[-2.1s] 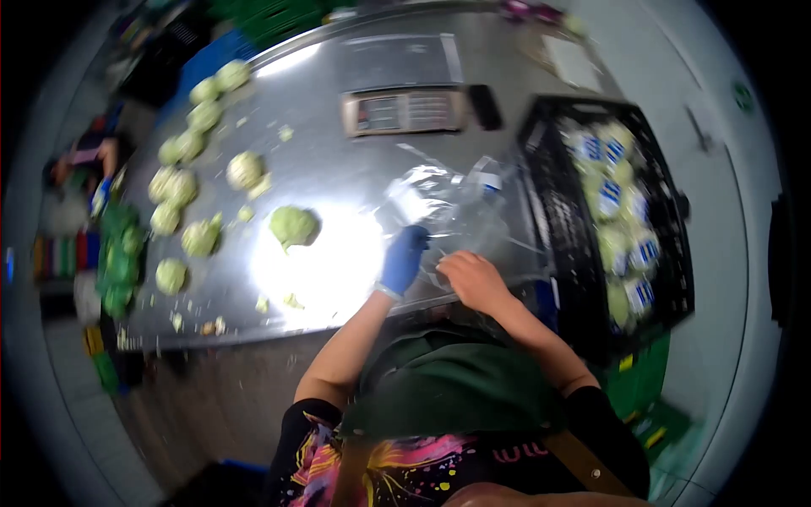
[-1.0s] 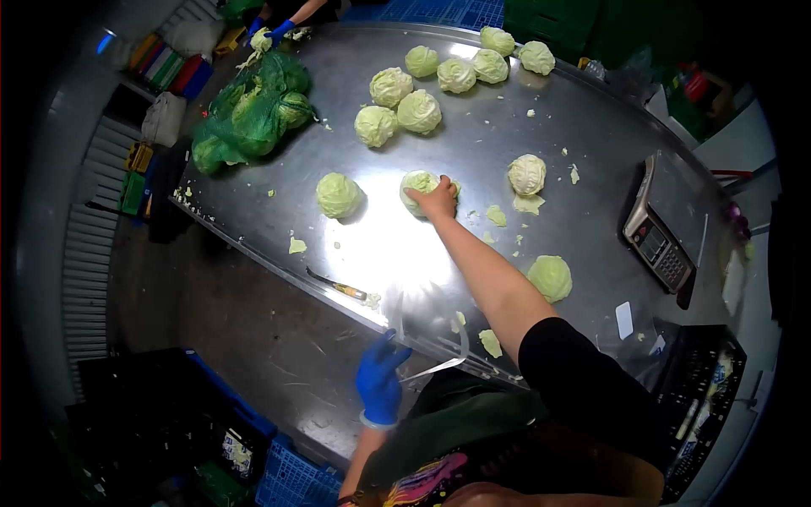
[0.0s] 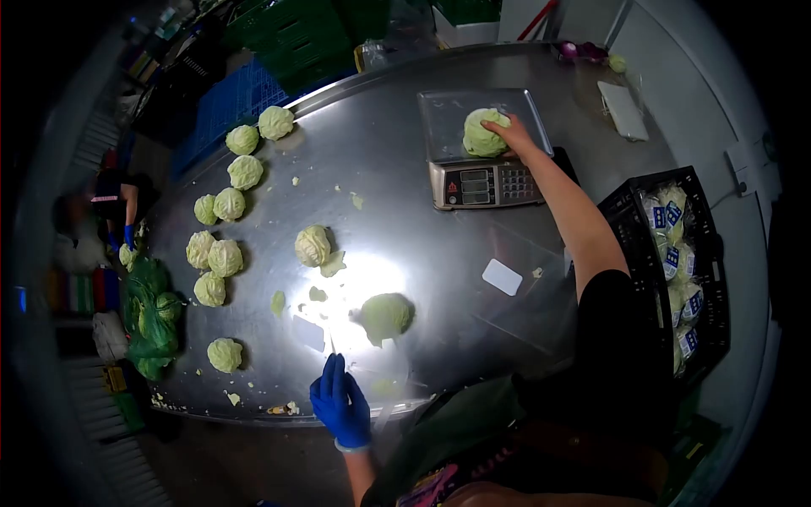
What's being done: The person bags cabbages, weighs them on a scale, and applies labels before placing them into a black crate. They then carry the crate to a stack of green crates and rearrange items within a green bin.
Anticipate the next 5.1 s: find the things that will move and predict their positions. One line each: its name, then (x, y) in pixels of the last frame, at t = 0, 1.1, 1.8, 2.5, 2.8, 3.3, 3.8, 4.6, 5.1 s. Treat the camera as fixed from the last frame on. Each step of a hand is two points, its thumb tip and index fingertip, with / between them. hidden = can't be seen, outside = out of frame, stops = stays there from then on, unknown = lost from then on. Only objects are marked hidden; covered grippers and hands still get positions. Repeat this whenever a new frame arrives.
green cabbage: (485, 132) (503, 130) (519, 160) (502, 347) (478, 354) (470, 367) (447, 398) stops
clear plastic bag with blue label: (348, 342) (470, 300) (485, 308) (482, 337) (474, 340) (481, 388) (473, 421) (464, 433) (437, 406)
left hand: (341, 379)/(339, 360) (448, 323)/(452, 309) (478, 319)/(483, 301) (489, 371)/(496, 342) (463, 372)/(465, 346) (449, 401)/(475, 384) (445, 436)/(449, 430) (465, 454)/(466, 445) (430, 454)/(428, 440)
right hand: (481, 127)/(502, 116) (529, 105)/(531, 93) (546, 146)/(515, 150) (499, 359)/(515, 329) (491, 367)/(497, 339) (494, 367)/(494, 357) (504, 436)/(505, 425) (468, 475)/(470, 469) outside

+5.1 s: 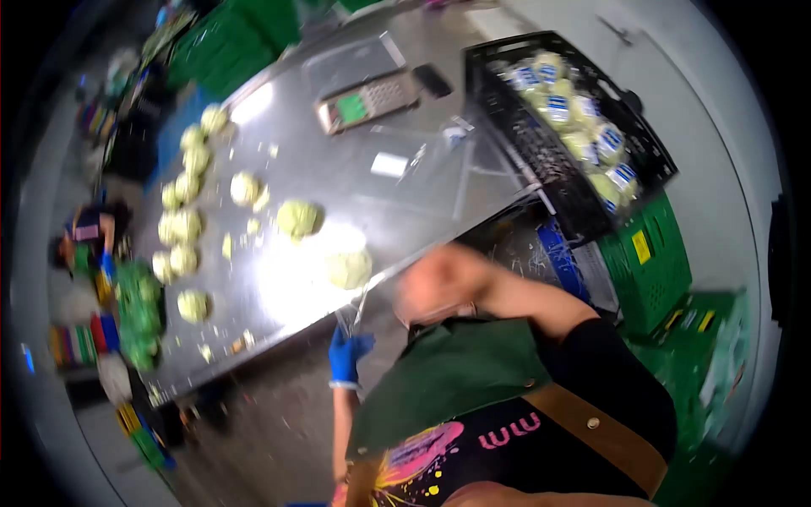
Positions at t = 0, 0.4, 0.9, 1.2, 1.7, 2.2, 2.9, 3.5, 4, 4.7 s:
green cabbage: (347, 266) (347, 266) (327, 276) (328, 273) (328, 273) (345, 257) (556, 160) (616, 196) (613, 193) (608, 201)
clear plastic bag with blue label: (348, 279) (349, 294) (334, 297) (328, 277) (333, 262) (346, 258) (552, 164) (615, 196) (612, 194) (607, 202)
left hand: (357, 336)/(352, 322) (331, 348)/(339, 337) (341, 330)/(325, 320) (329, 313)/(332, 307) (324, 294)/(342, 288) (340, 273)/(332, 249) (515, 157)/(517, 152) (610, 175)/(605, 159) (608, 191)/(630, 174) (597, 188)/(610, 192)
right hand: (438, 315)/(444, 311) (448, 277)/(437, 274) (339, 282)/(325, 290) (337, 234)/(338, 233) (321, 275)/(303, 269) (357, 272)/(339, 242) (573, 182)/(581, 159) (614, 179)/(611, 187) (611, 186)/(599, 172) (636, 171)/(639, 155)

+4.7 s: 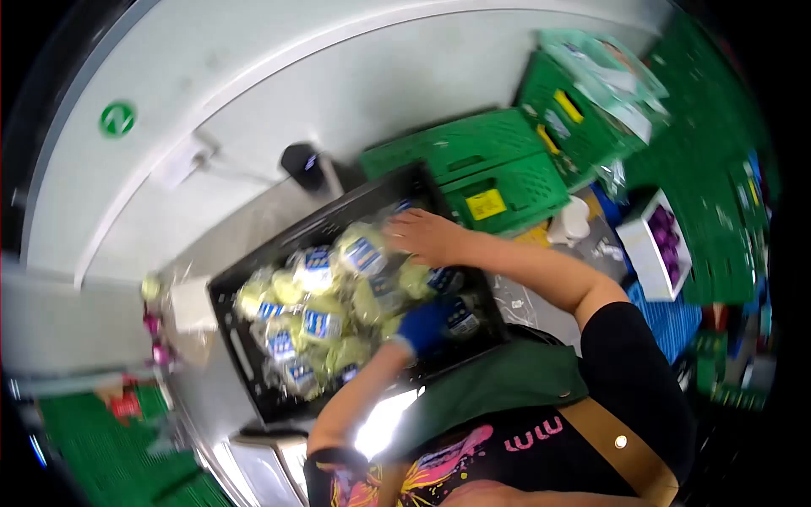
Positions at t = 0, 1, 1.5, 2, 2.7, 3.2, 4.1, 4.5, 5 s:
green cabbage: (460, 317) (676, 406) stops
clear plastic bag with blue label: (460, 317) (676, 406) stops
black crate of bagged cabbages: (355, 298) (422, 280) (574, 348) (650, 389) (674, 431) (681, 429) (684, 395) stops
left hand: (443, 330)/(445, 302) (412, 273)/(401, 263) (530, 345)/(523, 338) (680, 345)/(679, 327) (715, 396)/(718, 385) (718, 404)/(717, 403) (711, 384)/(712, 380) (691, 397)/(690, 396) (685, 391)/(681, 388)
right hand: (427, 263)/(402, 247) (511, 279)/(506, 264) (649, 389)/(645, 387) (659, 451)/(660, 451) (657, 485)/(657, 486) (670, 476)/(669, 478) (678, 423)/(677, 424) (675, 421)/(670, 423) (650, 449)/(648, 450)

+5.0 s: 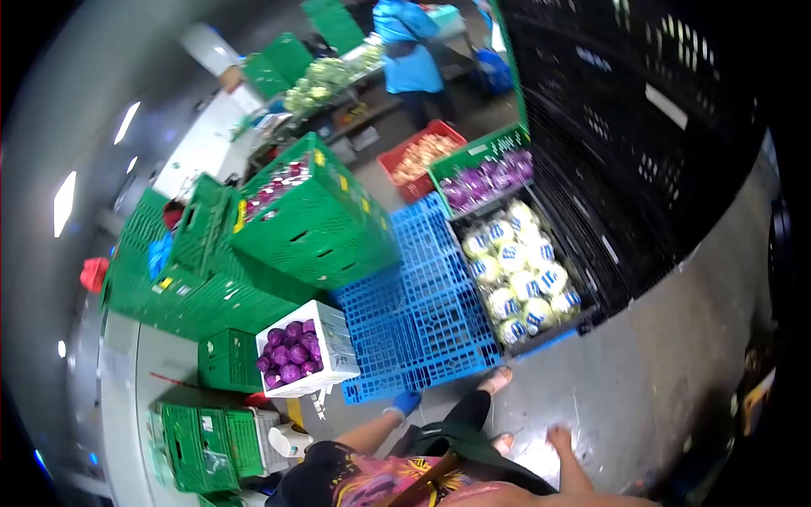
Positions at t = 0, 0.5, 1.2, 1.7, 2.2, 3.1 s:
left hand: (423, 398)/(422, 399) (373, 448)/(375, 442) (353, 471)/(351, 466) (295, 362)/(300, 357) (258, 354)/(259, 351) (171, 251)/(168, 250)
right hand: (550, 433)/(552, 435) (676, 302)/(685, 280) (694, 108)/(706, 58) (454, 73)/(449, 60) (289, 153)/(292, 149) (172, 233)/(169, 230)

